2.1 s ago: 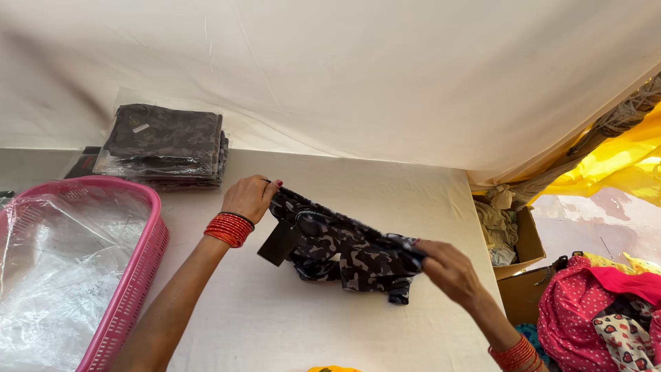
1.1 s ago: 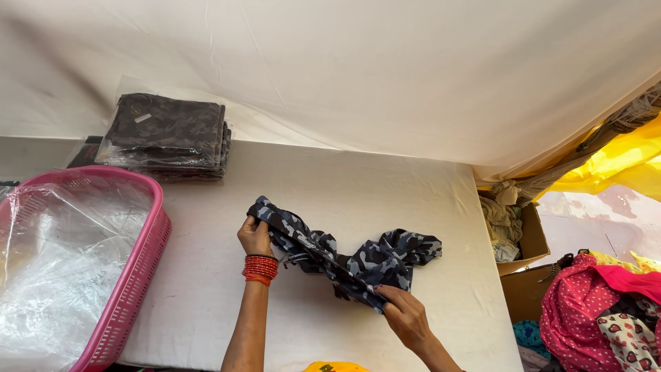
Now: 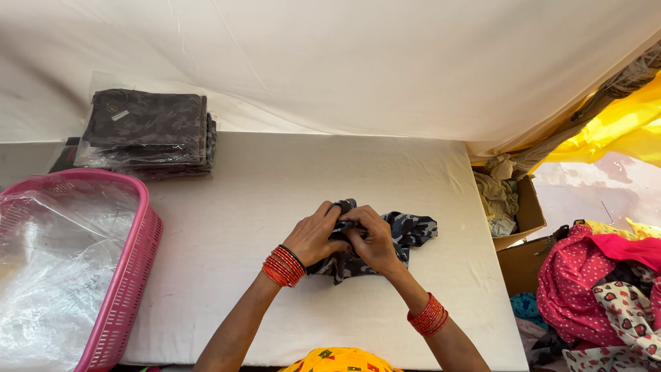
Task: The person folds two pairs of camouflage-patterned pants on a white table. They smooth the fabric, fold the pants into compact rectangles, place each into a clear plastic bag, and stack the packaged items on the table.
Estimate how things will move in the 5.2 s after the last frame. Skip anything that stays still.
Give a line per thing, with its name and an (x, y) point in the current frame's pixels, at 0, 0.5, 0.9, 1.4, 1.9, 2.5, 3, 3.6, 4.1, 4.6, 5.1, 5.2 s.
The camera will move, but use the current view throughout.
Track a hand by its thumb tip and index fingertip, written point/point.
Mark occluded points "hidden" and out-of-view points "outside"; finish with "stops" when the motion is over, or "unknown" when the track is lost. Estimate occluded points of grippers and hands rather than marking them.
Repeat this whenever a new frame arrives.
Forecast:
blue-grey camouflage pants: (364, 248) (316, 262) (256, 323) (318, 173) (345, 236) (342, 240) (336, 220) (320, 230) (307, 243) (302, 256) (303, 249) (303, 249)
left hand: (344, 247)/(340, 218) (253, 308)/(274, 315) (117, 352)/(145, 330) (162, 147)/(159, 153) (184, 285)/(184, 276) (224, 261)/(213, 265) (236, 265)/(205, 264) (205, 278)/(209, 281) (173, 292)/(169, 295) (190, 320)/(169, 319) (281, 251)/(292, 245) (282, 244)/(285, 241)
right hand: (350, 229)/(344, 217) (302, 333)/(276, 300) (332, 337)/(320, 323) (435, 189)/(440, 182) (448, 287)/(447, 273) (469, 193)/(467, 189) (460, 243)/(476, 245) (475, 231)/(479, 238) (497, 278)/(501, 279) (504, 304)/(521, 303) (417, 287)/(430, 274) (417, 288)/(430, 275)

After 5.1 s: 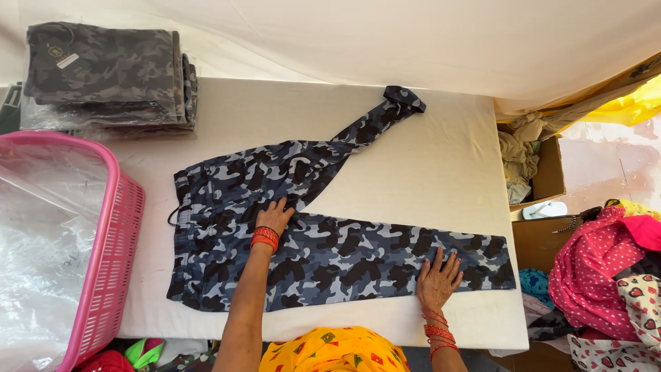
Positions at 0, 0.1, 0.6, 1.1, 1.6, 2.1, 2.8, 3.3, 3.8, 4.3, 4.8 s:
blue-grey camouflage pants: (306, 229) (306, 229) (306, 229) (306, 229) (306, 229) (306, 229) (306, 229) (306, 229) (306, 229) (306, 229) (277, 198)
left hand: (280, 217)/(292, 210) (281, 207)/(284, 205) (268, 264)/(248, 247) (235, 285)/(204, 260) (294, 256)/(278, 235) (247, 292)/(215, 283) (233, 239)/(219, 222) (264, 239)/(239, 224) (264, 236)/(263, 216) (223, 203)/(218, 189) (193, 171)/(213, 148)
right hand: (427, 259)/(443, 246) (427, 260)/(443, 247) (395, 260)/(410, 239) (477, 249)/(495, 234) (398, 258)/(418, 237) (473, 261)/(500, 255) (466, 246)/(481, 230) (422, 248)/(446, 234) (440, 247)/(455, 225) (496, 216)/(522, 213) (372, 141)/(358, 130)

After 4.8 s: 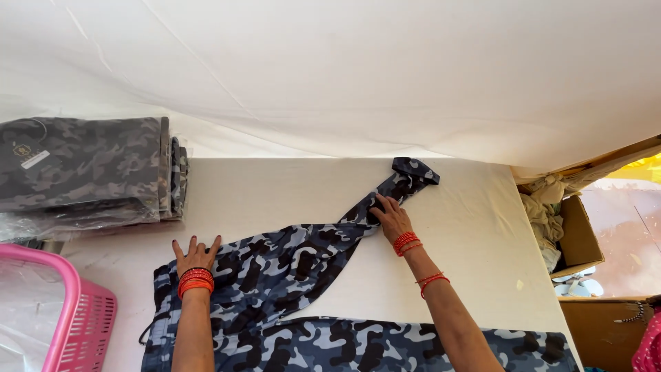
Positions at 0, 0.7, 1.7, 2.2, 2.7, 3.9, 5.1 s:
blue-grey camouflage pants: (289, 295) (293, 335) (343, 362) (346, 366) (343, 371) (345, 364) outside
left hand: (195, 262)/(216, 234) outside outside outside outside outside (290, 343)/(287, 314)
right hand: (386, 217)/(371, 207) (401, 193)/(400, 192) (560, 356)/(550, 338) outside/(547, 357) (546, 371)/(571, 369) (547, 371)/outside (331, 348)/(328, 330)

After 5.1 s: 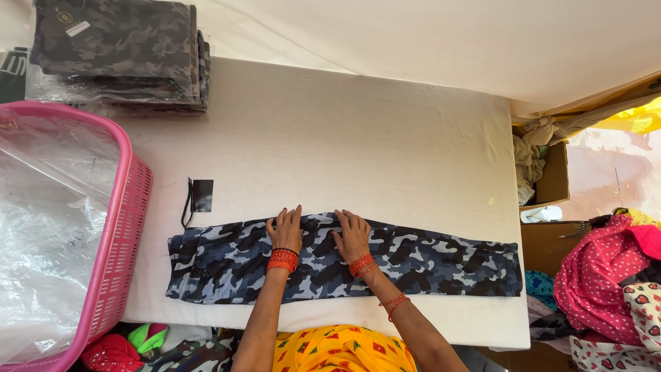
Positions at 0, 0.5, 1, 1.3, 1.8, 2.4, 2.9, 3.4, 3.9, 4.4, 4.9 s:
left hand: (298, 232)/(298, 207) (294, 252)/(301, 244) (298, 227)/(303, 222) (287, 232)/(292, 227) (289, 241)/(292, 238) (285, 217)/(293, 210) (301, 207)/(301, 193) (249, 233)/(236, 216) (260, 237)/(243, 218) (261, 234)/(236, 209) (309, 274)/(299, 251)
right hand: (336, 232)/(335, 217) (337, 252)/(331, 244) (315, 237)/(315, 229) (319, 231)/(316, 226) (321, 241)/(316, 238) (331, 235)/(324, 222) (326, 248)/(328, 222) (411, 230)/(418, 210) (457, 248)/(470, 231) (496, 235)/(512, 224) (399, 274)/(406, 249)

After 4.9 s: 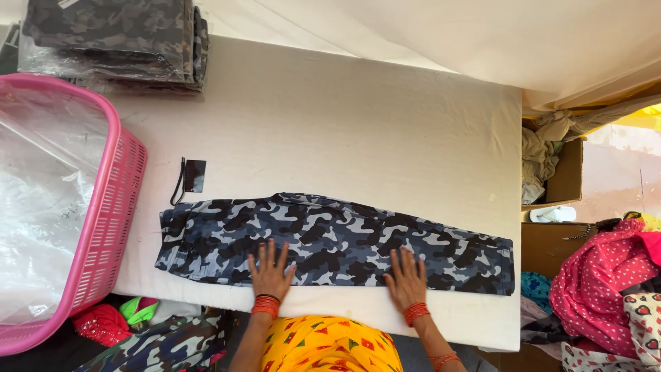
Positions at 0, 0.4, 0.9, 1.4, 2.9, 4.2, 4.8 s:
blue-grey camouflage pants: (333, 244) (333, 244) (326, 249) (327, 250) (330, 248) (327, 246) (317, 252)
left hand: (294, 266)/(286, 242) (207, 266)/(196, 255) (274, 207)/(270, 194) (286, 209)/(294, 204) (307, 236)/(299, 208) (315, 236)/(310, 205) (292, 211)/(311, 213)
right hand: (385, 273)/(395, 249) (481, 265)/(507, 257) (430, 262)/(449, 246) (430, 262)/(448, 246) (447, 235)/(460, 220) (493, 267)/(518, 277) (341, 240)/(346, 232)

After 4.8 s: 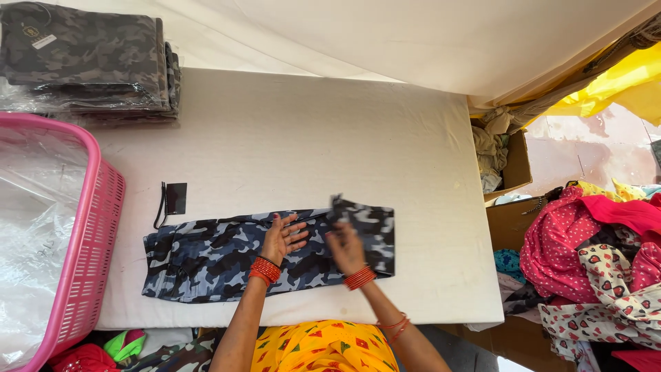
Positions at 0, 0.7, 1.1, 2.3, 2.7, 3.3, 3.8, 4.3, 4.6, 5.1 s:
blue-grey camouflage pants: (308, 251) (277, 250) (271, 252) (326, 252) (329, 249) (325, 242) (324, 247) (322, 248) (329, 247) (274, 253)
left hand: (279, 215)/(297, 217) (300, 219)/(301, 206) (299, 225)/(303, 209) (324, 259)/(316, 236) (326, 256)/(316, 232) (350, 231)/(341, 205) (357, 234)/(344, 207) (360, 218)/(339, 204) (360, 223)/(341, 207) (286, 257)/(296, 240)
right hand: (330, 235)/(333, 227) (290, 279)/(294, 257) (331, 256)/(336, 238) (401, 260)/(406, 251) (399, 273)/(404, 268) (399, 241)/(405, 222) (417, 225)/(429, 230) (417, 227)/(415, 227) (417, 221)/(410, 212) (259, 240)/(261, 225)

